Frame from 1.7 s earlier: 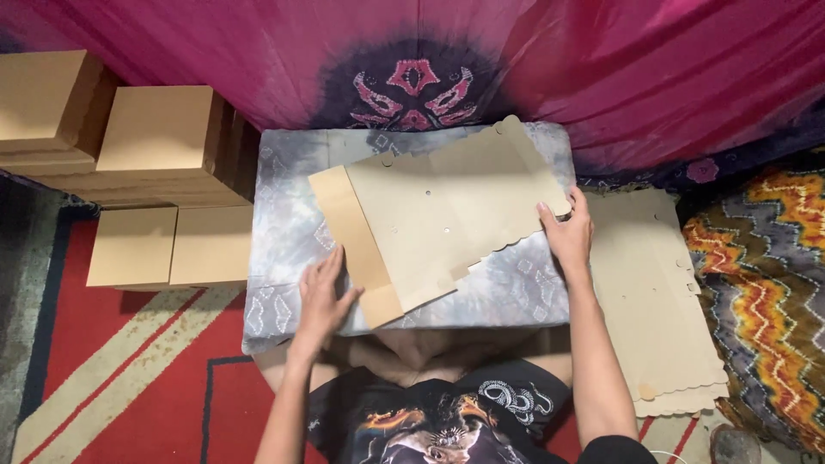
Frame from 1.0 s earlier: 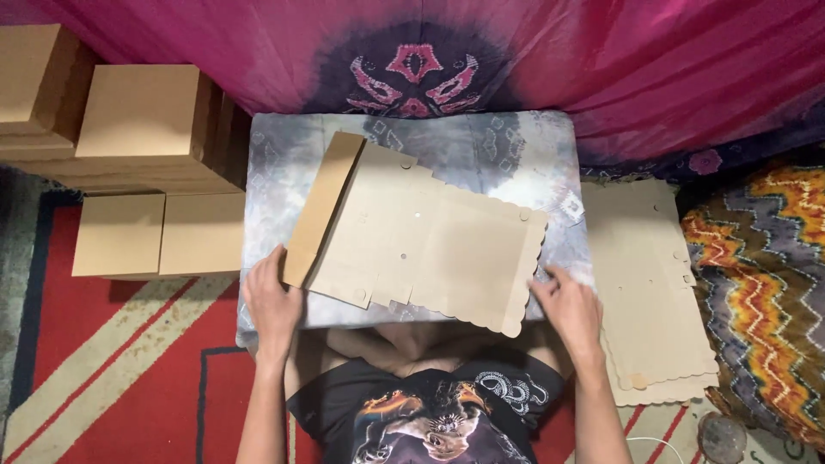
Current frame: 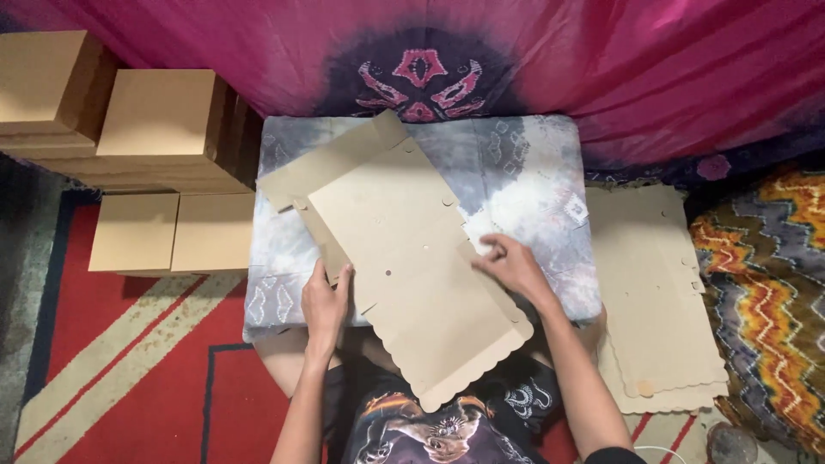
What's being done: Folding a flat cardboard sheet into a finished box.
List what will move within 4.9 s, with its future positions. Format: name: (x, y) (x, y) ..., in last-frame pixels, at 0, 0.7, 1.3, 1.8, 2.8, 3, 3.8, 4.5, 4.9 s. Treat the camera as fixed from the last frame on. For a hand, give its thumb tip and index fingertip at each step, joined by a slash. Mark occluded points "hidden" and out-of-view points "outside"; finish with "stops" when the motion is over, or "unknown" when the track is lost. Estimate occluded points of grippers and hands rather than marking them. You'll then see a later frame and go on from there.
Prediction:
die-cut cardboard box blank: (402, 258) (415, 267) (422, 208) stops
left hand: (350, 267)/(339, 268) (348, 261)/(346, 256) (370, 181)/(357, 165) (365, 269)/(359, 249) (446, 326)/(437, 306) (477, 326)/(461, 310) (477, 300)/(477, 298) stops
right hand: (471, 266)/(480, 243) (468, 221)/(469, 214) (489, 171)/(500, 163) (482, 263)/(485, 250) (483, 310)/(490, 282) (476, 306)/(488, 283) (488, 300)/(497, 279) (483, 301)/(493, 279) (481, 302)/(491, 279)

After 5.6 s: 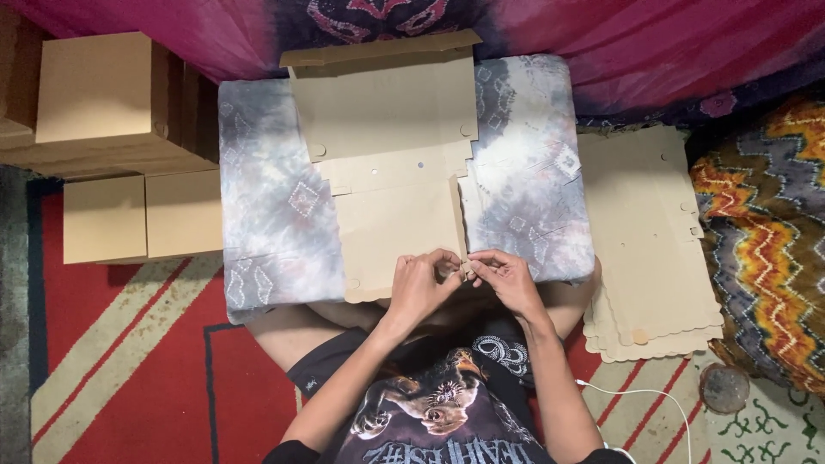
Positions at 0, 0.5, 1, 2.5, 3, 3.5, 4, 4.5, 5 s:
left hand: (463, 276)/(459, 267) (465, 270)/(460, 267) (465, 267)/(468, 260) (334, 287)/(330, 279) (349, 282)/(347, 284) (350, 284)/(350, 277) (364, 295)/(352, 266) (365, 292)/(346, 268) (370, 292)/(354, 270)
right hand: (471, 263)/(469, 254) (472, 263)/(469, 256) (469, 267)/(468, 260) (403, 300)/(408, 289) (368, 296)/(376, 296) (369, 291)/(374, 296) (374, 286)/(373, 289) (376, 286)/(378, 292) (377, 295)/(375, 288)

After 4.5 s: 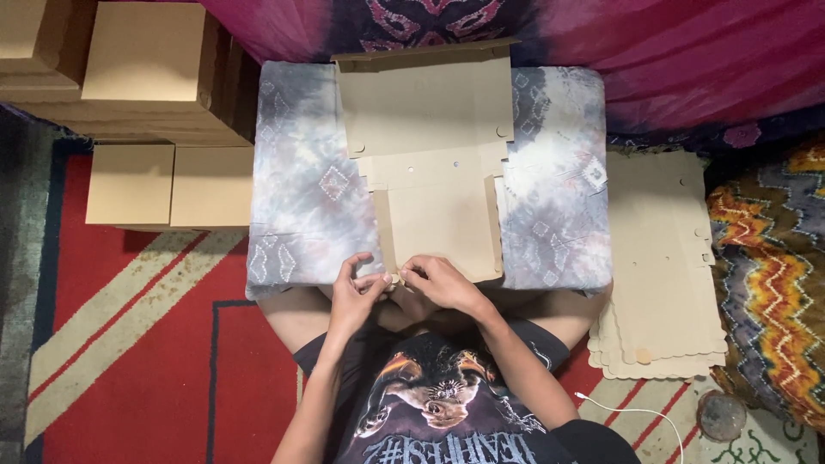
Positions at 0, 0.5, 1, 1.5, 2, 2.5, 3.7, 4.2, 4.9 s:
die-cut cardboard box blank: (431, 165) (432, 166) (431, 165) (431, 167) (430, 169) (430, 171) (448, 196) (450, 212) (449, 199)
left hand: (389, 278)/(370, 254) (394, 279)/(380, 256) (402, 280)/(396, 270) (394, 281)/(388, 292) (398, 242)/(381, 221) (372, 184)/(327, 154) (375, 244)/(349, 205) (331, 256)/(339, 243) (321, 268)/(303, 248)
right hand: (402, 273)/(402, 279) (403, 281)/(401, 275) (400, 285)/(395, 274) (418, 271)/(417, 259) (477, 230)/(491, 209) (500, 165)/(521, 144) (511, 197)/(525, 183) (524, 251)/(575, 228) (558, 202)/(567, 182)

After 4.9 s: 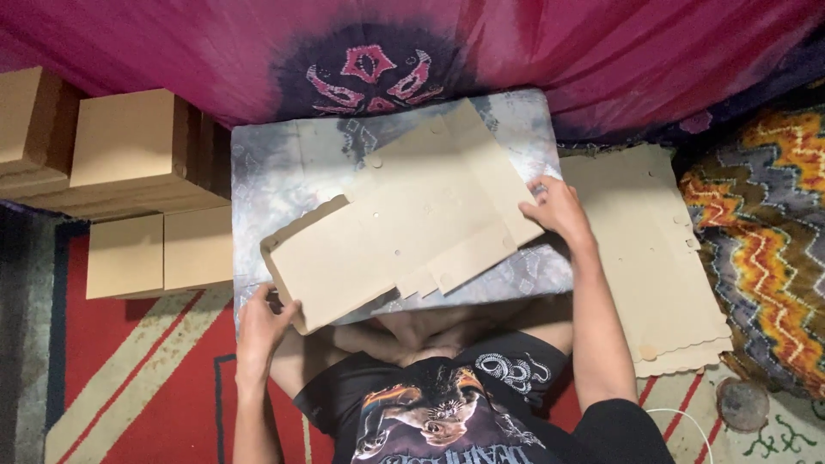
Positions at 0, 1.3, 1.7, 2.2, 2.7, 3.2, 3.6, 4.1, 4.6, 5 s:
die-cut cardboard box blank: (415, 222) (399, 244) (406, 238) (396, 234) (391, 224) (392, 219) (392, 215) stops
left hand: (300, 306)/(283, 289) (354, 266)/(314, 236) (358, 234)/(356, 212) (388, 384)/(380, 318) (355, 335)/(350, 307) (393, 337)/(377, 295) (373, 322)/(378, 307) (369, 321)/(371, 302) (382, 327)/(383, 313) (372, 324)/(360, 315)
right hand: (521, 209)/(528, 189) (505, 261)/(519, 252) (478, 292)/(488, 278) (481, 331)/(479, 284) (474, 317)/(477, 278) (459, 305)/(457, 290) (465, 300)/(454, 290) (461, 309)/(448, 302) (444, 319)/(428, 299) (457, 311)/(449, 299)

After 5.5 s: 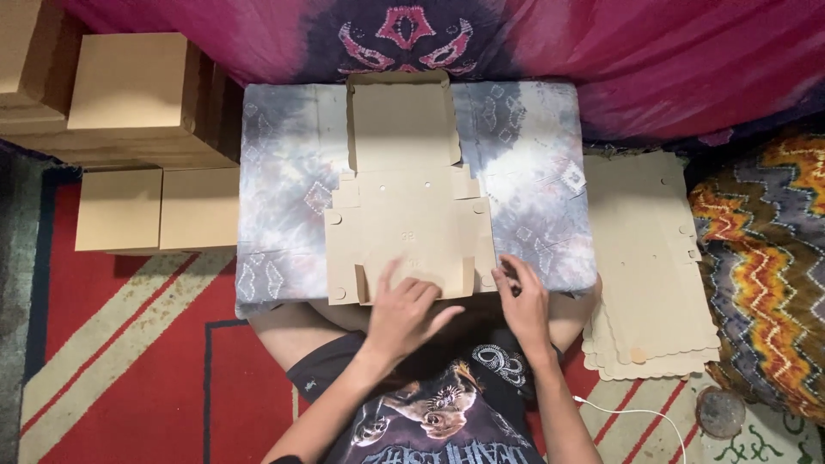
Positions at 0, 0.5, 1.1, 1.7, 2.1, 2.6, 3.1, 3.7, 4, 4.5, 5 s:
left hand: (460, 307)/(440, 299) (461, 288)/(457, 288) (460, 293)/(456, 294) (461, 290)/(459, 291) (462, 288)/(465, 274) (459, 288)/(460, 279) (459, 286)/(461, 286) (420, 276)/(430, 262) (357, 247)/(365, 238) (376, 218)/(383, 208) (357, 283)/(357, 275)
right hand: (494, 272)/(500, 257) (473, 279)/(480, 257) (466, 289)/(474, 267) (467, 286)/(473, 274) (469, 286)/(471, 276) (465, 289)/(469, 277) (458, 289)/(463, 282) (466, 234)/(478, 220) (462, 212)/(489, 178) (451, 214)/(454, 173) (448, 219)/(440, 197)

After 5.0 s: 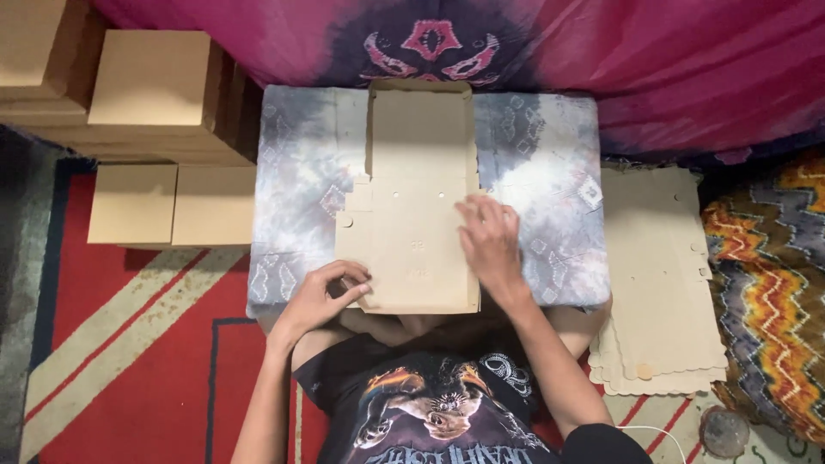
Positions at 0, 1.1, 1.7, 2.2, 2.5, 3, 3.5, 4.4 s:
left hand: (370, 290)/(370, 282) (350, 301)/(339, 295) (371, 295)/(365, 280) (378, 293)/(370, 276) (375, 294)/(366, 278) (375, 296)/(368, 283) (383, 302)/(378, 293) (380, 290)/(375, 293)
right hand: (462, 228)/(455, 207) (364, 293)/(372, 296) (382, 284)/(382, 291) (385, 291)/(383, 296) (387, 292)/(385, 297) (387, 292)/(385, 297) (386, 306)/(381, 289) (393, 296)/(377, 283)

